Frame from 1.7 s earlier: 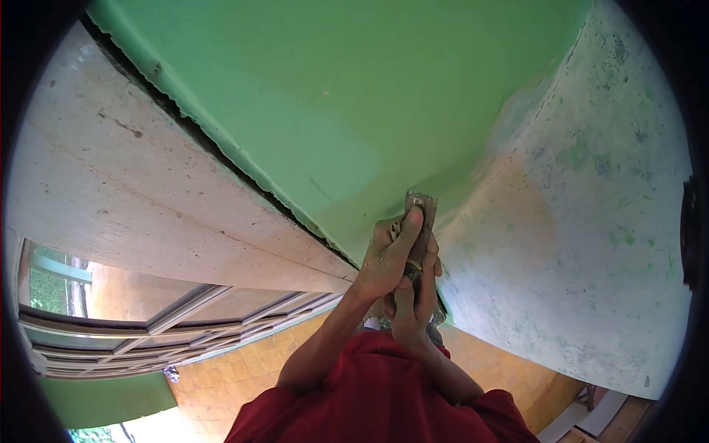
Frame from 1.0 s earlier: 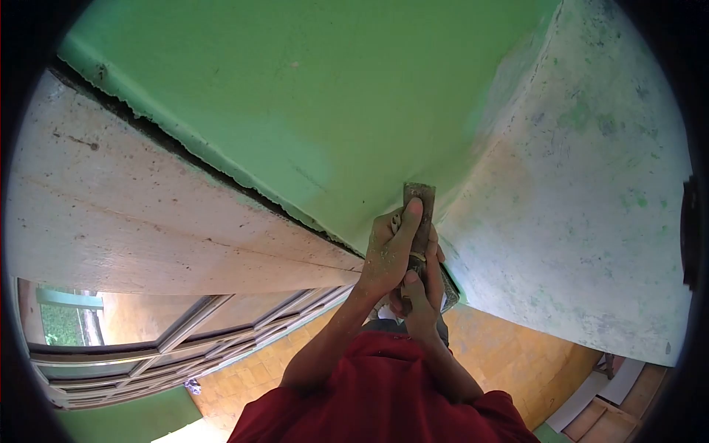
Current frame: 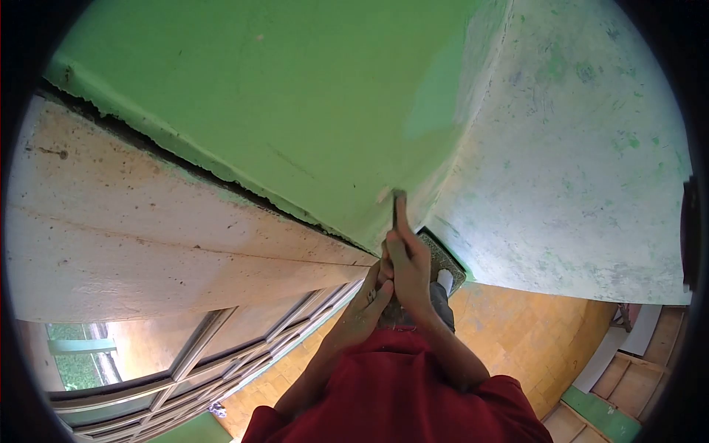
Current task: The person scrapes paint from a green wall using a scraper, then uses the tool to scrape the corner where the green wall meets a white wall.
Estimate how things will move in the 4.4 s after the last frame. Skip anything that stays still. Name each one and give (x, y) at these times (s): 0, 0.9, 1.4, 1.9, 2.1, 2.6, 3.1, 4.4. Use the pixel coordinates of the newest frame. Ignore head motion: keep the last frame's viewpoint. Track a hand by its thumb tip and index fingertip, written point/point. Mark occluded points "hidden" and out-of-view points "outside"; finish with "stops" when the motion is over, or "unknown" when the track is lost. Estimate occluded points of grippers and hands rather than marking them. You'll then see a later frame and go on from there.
metal paint scraper with dark handle: (397, 235) (427, 212) (440, 196) (454, 187) (455, 185) (448, 196) (443, 203) (427, 216)
left hand: (388, 280)/(393, 260) (431, 267)/(432, 269) (440, 260)/(438, 250) (447, 260)/(441, 241) (448, 254)/(447, 241) (451, 245)/(449, 249) (445, 253)/(445, 251) (436, 270)/(435, 264)
right hand: (389, 237)/(397, 200) (426, 199)/(431, 168) (441, 183)/(444, 154) (452, 176)/(450, 152) (455, 169)/(454, 145) (444, 183)/(445, 153) (439, 190)/(439, 160) (425, 202)/(429, 173)

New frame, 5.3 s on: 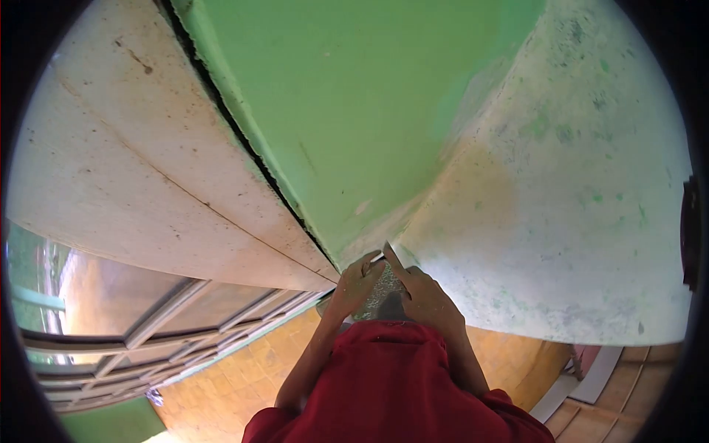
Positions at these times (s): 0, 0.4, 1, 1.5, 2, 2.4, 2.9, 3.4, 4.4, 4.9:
metal paint scraper with dark handle: (399, 277) (453, 223) (463, 196) (455, 191) (459, 182) (455, 188) (457, 185) (453, 193) (454, 187) (455, 185)
left hand: (379, 264)/(379, 252) (432, 212)/(422, 200) (453, 170)/(460, 182) (442, 165)/(452, 182) (450, 154)/(458, 176) (443, 161)/(455, 179) (448, 157)/(457, 178) (443, 165)/(452, 185) (444, 162)/(454, 182) (447, 159)/(457, 179)
right hand: (408, 293)/(394, 250) (460, 247)/(458, 206) (469, 215)/(460, 187) (458, 209)/(453, 178) (461, 201)/(455, 169) (458, 203)/(453, 173) (457, 204)/(453, 174) (456, 210)/(450, 179) (455, 205)/(452, 174) (456, 204)/(451, 173)

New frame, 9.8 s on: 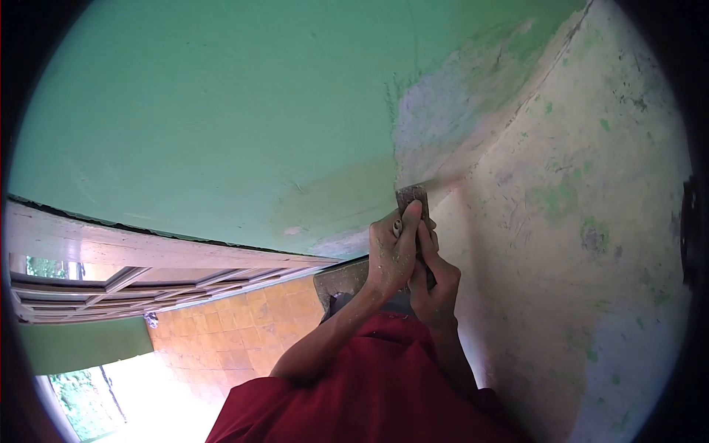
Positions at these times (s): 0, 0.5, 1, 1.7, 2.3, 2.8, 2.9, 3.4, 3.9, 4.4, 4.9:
metal paint scraper with dark handle: (421, 236) (422, 237) (422, 234) (427, 235) (432, 232) (428, 234) (429, 233) (435, 227) (424, 235) stops
left hand: (414, 201)/(426, 227) (415, 199)/(427, 228) (414, 196)/(427, 224) (418, 182)/(431, 208) (416, 174)/(427, 210) (416, 181)/(424, 212) (417, 187)/(424, 216) (421, 184)/(426, 220) (407, 178)/(426, 210) (414, 178)/(429, 210) (415, 180)/(429, 213)
right hand: (417, 259)/(421, 222) (420, 258)/(424, 220) (419, 261)/(422, 220) (423, 271)/(442, 222) (426, 269)/(444, 219) (423, 272)/(438, 225) (424, 271)/(441, 222) (426, 269)/(446, 215) (417, 273)/(434, 219) (420, 269)/(441, 219) (419, 273)/(440, 221)

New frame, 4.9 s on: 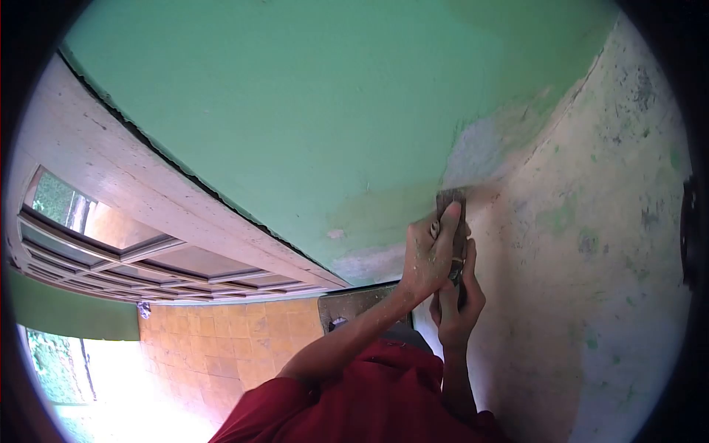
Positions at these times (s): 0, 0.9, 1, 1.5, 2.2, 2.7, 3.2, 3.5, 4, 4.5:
metal paint scraper with dark handle: (458, 248) (466, 243) (463, 247) (461, 245) (460, 246) (461, 250) (468, 241) stops
left hand: (455, 199)/(461, 229) (464, 201)/(466, 231) (463, 198)/(465, 226) (464, 197)/(464, 229) (462, 201)/(462, 232) (460, 203)/(465, 234) (467, 192)/(470, 227) (468, 184)/(470, 223) (466, 186)/(468, 224) (462, 189)/(465, 229)

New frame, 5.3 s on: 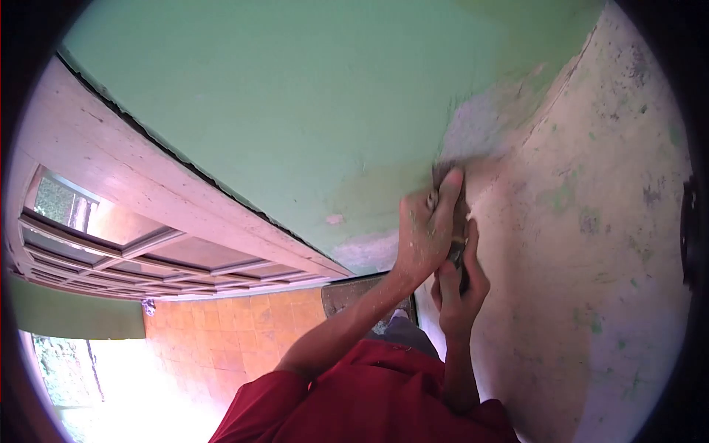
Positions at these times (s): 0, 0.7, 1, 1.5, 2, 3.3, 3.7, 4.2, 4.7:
metal paint scraper with dark handle: (456, 228) (459, 227) (460, 229) (435, 247) (442, 246) (439, 256) (440, 244) (445, 238) (451, 236)
left hand: (454, 173)/(458, 212) (456, 174)/(458, 214) (458, 177)/(460, 214) (437, 215)/(438, 237) (441, 211)/(438, 235) (439, 214)/(447, 235) (438, 204)/(450, 224) (442, 196)/(454, 219) (446, 193)/(458, 220)
right hand: (446, 264)/(465, 223) (450, 264)/(467, 222) (449, 268)/(465, 228) (434, 275)/(448, 240) (441, 268)/(456, 235) (441, 271)/(439, 248) (443, 264)/(453, 232) (447, 261)/(455, 228) (451, 258)/(459, 224)

